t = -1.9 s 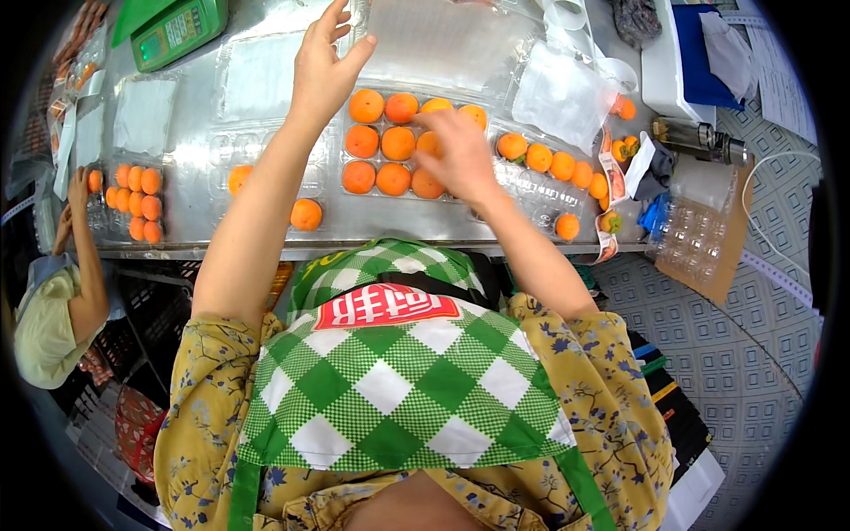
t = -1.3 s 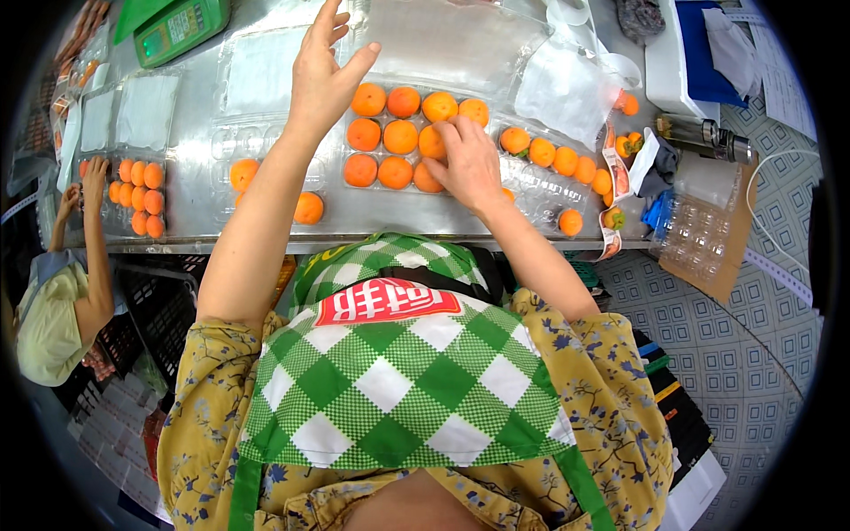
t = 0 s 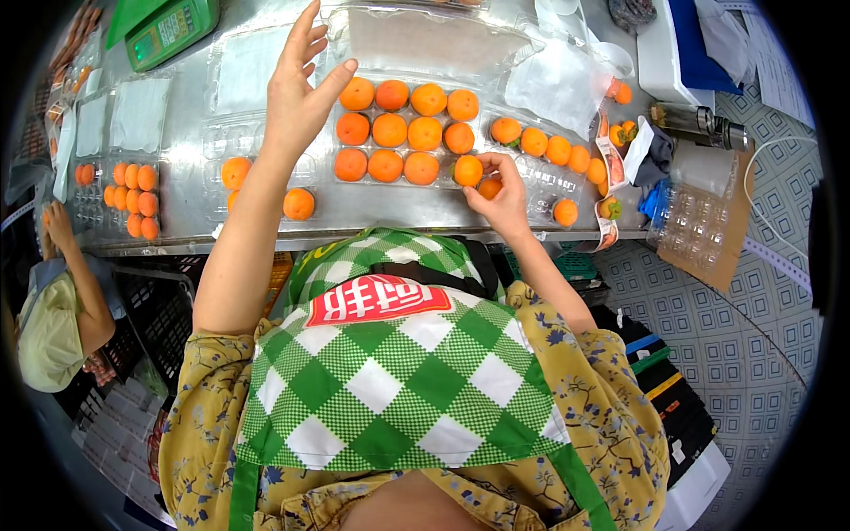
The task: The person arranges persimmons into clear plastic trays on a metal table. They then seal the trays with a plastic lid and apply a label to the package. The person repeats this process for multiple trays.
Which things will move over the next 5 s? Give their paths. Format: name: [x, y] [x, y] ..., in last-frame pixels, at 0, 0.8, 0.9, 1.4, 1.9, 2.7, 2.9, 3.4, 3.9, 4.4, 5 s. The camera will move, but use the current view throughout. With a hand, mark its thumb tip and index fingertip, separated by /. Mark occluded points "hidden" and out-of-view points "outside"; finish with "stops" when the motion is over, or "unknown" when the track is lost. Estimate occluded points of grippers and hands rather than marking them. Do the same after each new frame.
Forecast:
clear plastic clamshell tray: [408, 106] [409, 131] [406, 131] [405, 120] [411, 126] stops
printed fruit label: hidden hidden hidden hidden hidden hidden hidden [578, 81] [573, 75] [635, 85] [634, 91]
long strip of labels: [608, 149] [608, 149] [608, 149] [608, 149] [608, 149] [617, 151] [622, 142] [622, 142] [579, 123] [611, 122] [613, 123]
left hand: [355, 60]/[318, 6] [336, 138]/[334, 117] [350, 166]/[346, 129] [356, 180]/[368, 150] [370, 174]/[382, 181] [371, 182]/[383, 195] [403, 174]/[410, 188] [546, 22]/[548, 31] [573, 43]/[553, 41] [646, 56]/[641, 57] [648, 65]/[639, 65]
right hand: [464, 189]/[478, 164] [439, 215]/[434, 205] [440, 204]/[431, 198] [440, 171]/[435, 175] [423, 188]/[410, 193] [606, 162]/[602, 161] [621, 120]/[617, 116] [594, 98]/[586, 68] [603, 102]/[612, 83] [655, 87]/[663, 78] [650, 100]/[658, 100]

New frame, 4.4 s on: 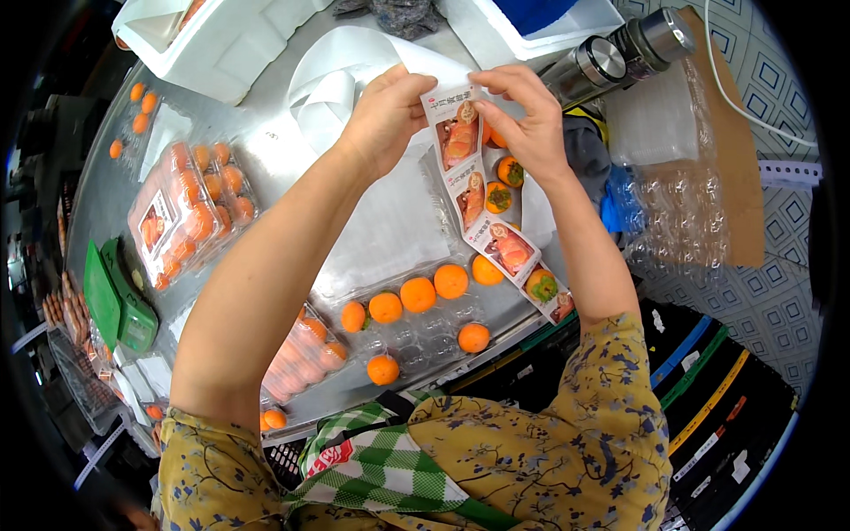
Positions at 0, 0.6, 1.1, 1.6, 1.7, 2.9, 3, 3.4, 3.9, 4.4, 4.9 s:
clear plastic clamshell tray: [303, 353] [303, 353] [303, 353] [303, 353] [303, 353] [303, 353] [303, 353] [303, 353] [295, 319] [270, 340] [268, 316]
printed fruit label: [456, 127] [453, 144] [628, 163] [337, 339] [313, 352] [280, 346] [279, 347] [279, 347] [287, 331] [250, 308] [210, 279]
long strip of labels: [467, 194] [469, 197] [473, 181] stops
left hand: [433, 78]/[433, 82] [445, 85]/[444, 90] [399, 63]/[384, 76] [277, 354]/[289, 340] [289, 365]/[295, 357] [269, 338]/[260, 341] [289, 354]/[280, 353] [321, 364]/[330, 358] [321, 355]/[326, 348] [324, 362]/[331, 360] [259, 328]/[255, 312]
right hand: [482, 103]/[482, 79] [483, 134]/[488, 130] [671, 200]/[661, 150] [373, 312]/[375, 307] [342, 327]/[346, 324] [322, 333]/[312, 322] [322, 350]/[297, 336] [316, 351]/[291, 340] [314, 359]/[286, 347] [238, 303]/[204, 306] [356, 226]/[354, 201]

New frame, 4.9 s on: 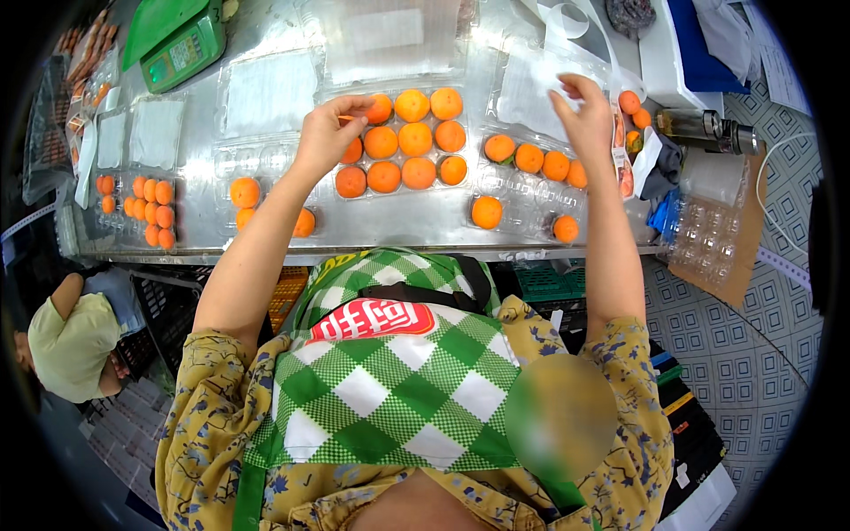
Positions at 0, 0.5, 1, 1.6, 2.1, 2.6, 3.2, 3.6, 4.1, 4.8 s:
reddish persimmon: [630, 102] [630, 102] [630, 102] [643, 102] [389, 144] [379, 146] [388, 141] [388, 141] [388, 141] hidden
yellow-orange persimmon with calyx: [381, 142] [380, 144] [377, 146] [378, 149] [322, 142] [343, 155] [442, 178] [436, 184] [434, 184] [467, 171]
left hand: [362, 119]/[369, 103] [367, 159]/[370, 128] [369, 164]/[374, 130] [373, 161]/[376, 131] [312, 154]/[323, 126] [341, 176]/[338, 132] [430, 198]/[436, 153] [428, 208]/[433, 157] [426, 210]/[429, 158] [399, 165]/[407, 143]
right hand: [554, 94]/[564, 79] [635, 144]/[640, 137] [638, 126]/[649, 111] [631, 110]/[648, 95] [404, 157]/[396, 126] [399, 150]/[382, 128] [448, 205]/[451, 154] [460, 181]/[447, 157] [451, 200]/[444, 158] [466, 191]/[475, 152]

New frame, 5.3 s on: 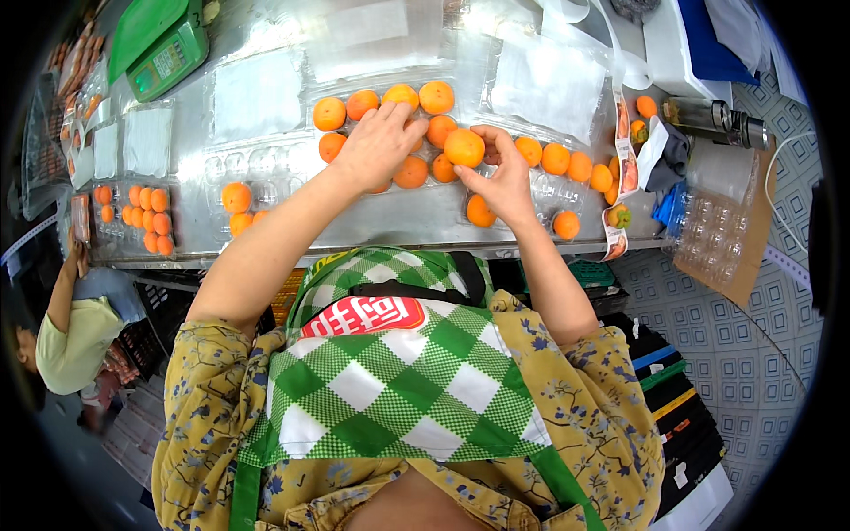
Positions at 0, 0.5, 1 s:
yellow-orange persimmon with calyx: [464, 149] [497, 133] [487, 130]
right hand: [459, 168]/[472, 134] [491, 149]/[502, 120] [479, 148]/[495, 117]

